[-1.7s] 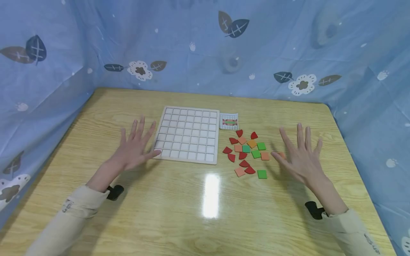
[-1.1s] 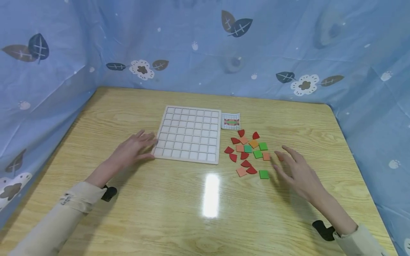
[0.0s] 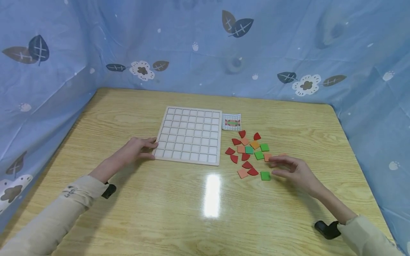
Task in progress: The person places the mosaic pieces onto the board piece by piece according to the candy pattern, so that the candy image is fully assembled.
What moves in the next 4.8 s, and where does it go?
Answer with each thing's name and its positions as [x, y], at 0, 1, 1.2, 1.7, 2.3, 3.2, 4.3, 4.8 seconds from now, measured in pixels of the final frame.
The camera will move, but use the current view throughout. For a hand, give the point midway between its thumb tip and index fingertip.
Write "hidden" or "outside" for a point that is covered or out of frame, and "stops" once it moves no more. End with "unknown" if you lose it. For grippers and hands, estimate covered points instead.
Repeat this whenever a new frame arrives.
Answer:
red quarter-circle mosaic piece: [258, 137] [258, 137] [257, 136] [257, 135] [261, 133] [248, 135] [221, 127] [218, 126]
right hand: [274, 166] [264, 137] [261, 136] [260, 135] [264, 133] [252, 134] [223, 127] [219, 125]

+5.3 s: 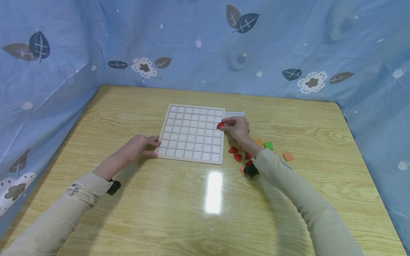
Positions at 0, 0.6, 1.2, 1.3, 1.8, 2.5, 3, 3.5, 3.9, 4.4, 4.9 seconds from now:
right hand: [222, 124] [222, 124] [222, 125] [222, 125] [222, 125] [221, 125] [222, 125] [229, 123] [244, 126] [254, 136] [272, 148]

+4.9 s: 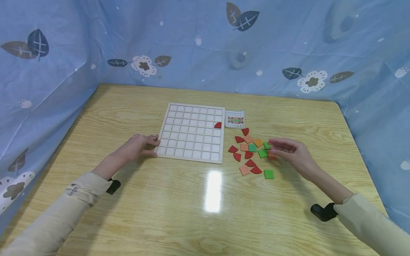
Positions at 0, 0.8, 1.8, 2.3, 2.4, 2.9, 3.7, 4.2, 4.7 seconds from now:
orange square mosaic piece: [288, 155] [288, 155] [288, 156] [289, 155] [290, 154] [284, 153] [264, 151] [251, 144] [238, 136]
right hand: [272, 147] [293, 158] [294, 156] [295, 156] [295, 156] [290, 155] [268, 153] [255, 145] [242, 137]

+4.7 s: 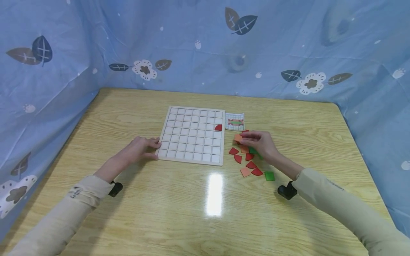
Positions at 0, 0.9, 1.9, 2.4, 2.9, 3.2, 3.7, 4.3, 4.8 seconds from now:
orange square mosaic piece: [238, 138] [224, 135] [221, 134] stops
right hand: [242, 138] [227, 135] [223, 134] [222, 133] [221, 134] [221, 134] [221, 134] [226, 133] [245, 139]

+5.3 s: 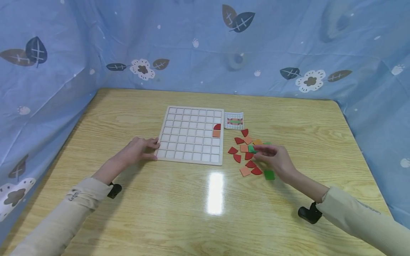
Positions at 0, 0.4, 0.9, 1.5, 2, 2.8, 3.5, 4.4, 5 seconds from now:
red quarter-circle mosaic piece: [256, 171] [256, 171] [256, 171] [256, 171] [256, 176] [258, 170] [256, 170] [252, 171] [241, 149]
right hand: [256, 152] [262, 163] [261, 159] [263, 164] [260, 176] [258, 174] [258, 172] [255, 174] [243, 152]

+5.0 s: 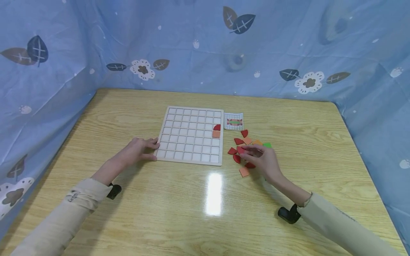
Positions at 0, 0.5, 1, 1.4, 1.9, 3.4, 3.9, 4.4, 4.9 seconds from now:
red quarter-circle mosaic piece: [241, 150] [227, 143] [218, 141] stops
right hand: [243, 153] [228, 144] [220, 142] [218, 143] [217, 142] [222, 141] [232, 138] [241, 142] [253, 144]

